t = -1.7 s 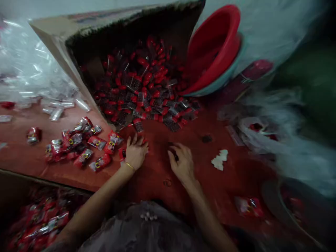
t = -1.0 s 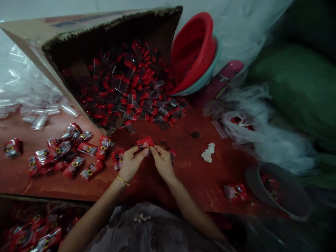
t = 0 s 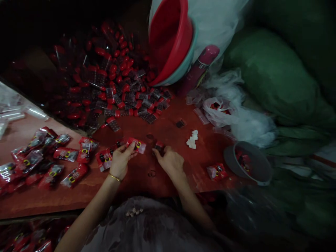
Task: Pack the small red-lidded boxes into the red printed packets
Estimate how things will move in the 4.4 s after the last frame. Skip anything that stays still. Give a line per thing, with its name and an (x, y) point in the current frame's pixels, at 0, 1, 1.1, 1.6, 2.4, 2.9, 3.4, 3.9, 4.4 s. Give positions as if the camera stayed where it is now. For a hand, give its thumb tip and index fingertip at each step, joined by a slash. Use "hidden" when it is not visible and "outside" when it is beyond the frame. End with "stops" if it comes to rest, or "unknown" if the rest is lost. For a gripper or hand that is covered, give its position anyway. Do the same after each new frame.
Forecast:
red printed packet: (136, 146) (140, 153) (139, 152) (136, 144) (140, 146) (147, 155) (146, 148) (126, 152) (35, 141)
small red-lidded clear box: (159, 148) (152, 159) (151, 159) (149, 152) hidden hidden hidden hidden hidden
left hand: (136, 144)/(133, 145) (137, 149)/(138, 149) (140, 151)/(140, 150) (146, 151)/(145, 154) (146, 155)/(145, 155) (148, 162)/(150, 157) (146, 152)/(149, 156) (126, 158)/(131, 161) (61, 149)/(41, 138)
right hand: (155, 149)/(165, 152) (155, 157)/(154, 158) (154, 156)/(153, 157) (149, 153)/(148, 154) (143, 158)/(150, 142) (146, 160)/(144, 146) (143, 157)/(151, 140) (132, 164)/(136, 152) (133, 137)/(134, 134)

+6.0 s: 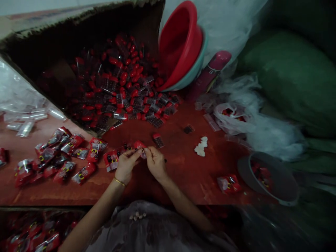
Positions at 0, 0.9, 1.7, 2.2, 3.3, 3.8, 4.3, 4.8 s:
red printed packet: (140, 148) (139, 147) (133, 147) (134, 142) hidden (77, 157) stops
small red-lidded clear box: (158, 140) (154, 163) (148, 158) (146, 156) hidden hidden hidden hidden
red printed packet: hidden hidden hidden hidden (125, 150) (131, 147) (139, 145) (147, 141)
left hand: (144, 150)/(141, 152) (140, 147)/(139, 149) (144, 150)/(145, 149) (144, 150)/(149, 148) (124, 150)/(122, 143) (133, 148)/(135, 145) (139, 148)/(140, 151) (143, 150)/(143, 148)
right hand: (145, 149)/(143, 156) (156, 169)/(154, 166) (147, 159)/(145, 160) (145, 159)/(143, 161) (148, 145)/(152, 135) (143, 155)/(141, 150) (146, 148)/(144, 155) (153, 145)/(152, 155)

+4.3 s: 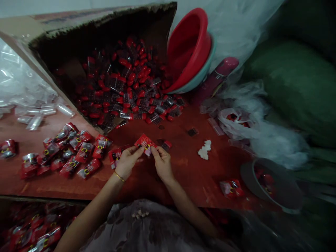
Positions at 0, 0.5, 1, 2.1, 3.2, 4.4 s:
red printed packet: (145, 143) (153, 141) (151, 140) (145, 146) (149, 143) (147, 144)
small red-lidded clear box: (165, 146) (165, 146) (165, 146) (164, 158) (158, 153) (155, 155)
red printed packet: hidden (145, 151) hidden hidden (128, 153) (128, 153)
left hand: (145, 147)/(146, 150) (148, 149)/(148, 148) (142, 146)/(137, 137) (146, 142)/(145, 147) (155, 151)/(156, 152) (150, 148)/(152, 147)
right hand: (152, 148)/(150, 154) (158, 144)/(157, 155) (158, 144)/(155, 152) (167, 156)/(166, 157) (160, 153)/(157, 154) (159, 156)/(157, 154)

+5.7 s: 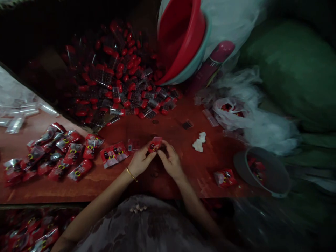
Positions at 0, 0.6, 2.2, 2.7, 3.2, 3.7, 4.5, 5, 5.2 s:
red printed packet: (155, 145) (161, 147) (69, 149) (73, 157) stops
red printed packet: (121, 151) (121, 151) (121, 151) (128, 147) (135, 142) (134, 144) (141, 151) (140, 146) (134, 146)
small red-lidded clear box: hidden hidden hidden (150, 133) (156, 137) stops
left hand: (156, 152)/(158, 146) (158, 158)/(156, 145) (74, 151)/(68, 145) (133, 148)/(134, 141) (135, 142)/(137, 137) (140, 145)/(139, 151) (141, 153)/(139, 155) (146, 154)/(144, 154) (141, 149)/(140, 150)
right hand: (158, 150)/(157, 141) (157, 155)/(155, 153) (145, 124)/(147, 116) (145, 136)/(149, 124) (141, 147)/(140, 142) (146, 149)/(143, 147) (147, 150)/(145, 151) (147, 146)/(145, 154) (143, 147)/(138, 150)

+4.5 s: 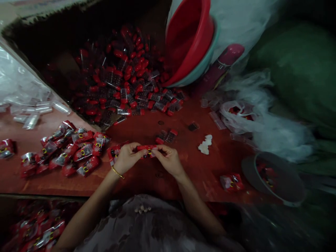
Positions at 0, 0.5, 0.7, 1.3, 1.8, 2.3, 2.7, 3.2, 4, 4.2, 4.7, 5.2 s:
red printed packet: (147, 150) (145, 145) (140, 145) (137, 141) (136, 141) (138, 142) (140, 142) (143, 144) (141, 146) (142, 141) (145, 140) (147, 141)
small red-lidded clear box: (162, 137) (162, 137) (162, 137) (158, 141) (159, 149) (155, 155) (154, 159) stops
left hand: (147, 152)/(145, 154) (152, 153)/(150, 153) (147, 148)/(146, 150) (139, 140)/(138, 143) (138, 140)/(137, 143) (141, 142)/(140, 144) (142, 142)/(141, 145) (145, 146)/(145, 147) (151, 153)/(148, 150) (148, 149)/(147, 149) (144, 146)/(146, 157) (145, 142)/(147, 152)
right hand: (153, 149)/(150, 151) (153, 146)/(151, 154) (149, 147)/(144, 150) (162, 142)/(158, 135) (157, 153)/(158, 144) (156, 158)/(155, 149) (160, 157)/(158, 170) (157, 156)/(152, 168) (157, 153)/(155, 164) (154, 153)/(153, 166) (157, 154)/(151, 166) (159, 153)/(151, 166)

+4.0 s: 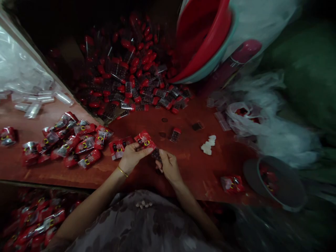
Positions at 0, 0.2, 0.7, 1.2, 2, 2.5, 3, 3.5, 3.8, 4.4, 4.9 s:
red printed packet: (144, 141) (145, 137) (149, 136) (151, 137) (151, 137) (148, 138) (150, 145) (151, 153) (139, 149) (136, 147) (140, 148)
small red-lidded clear box: (155, 153) (154, 152) (154, 154) (156, 154) (156, 151) (156, 152) (160, 144) (160, 140) (160, 140) (162, 144) (159, 158)
left hand: (155, 150)/(151, 147) (152, 146)/(151, 145) (148, 142)/(149, 154) (149, 138)/(151, 149) (150, 138)/(154, 147) (149, 136)/(150, 139) unknown
right hand: (161, 150)/(157, 161) (158, 149)/(156, 163) (161, 151)/(154, 162) (162, 150)/(154, 162) (164, 146)/(155, 162) (160, 149)/(156, 161) (164, 143)/(167, 150) (159, 151)/(155, 153) (157, 147)/(150, 143) (163, 149)/(163, 145) (157, 163)/(159, 159)

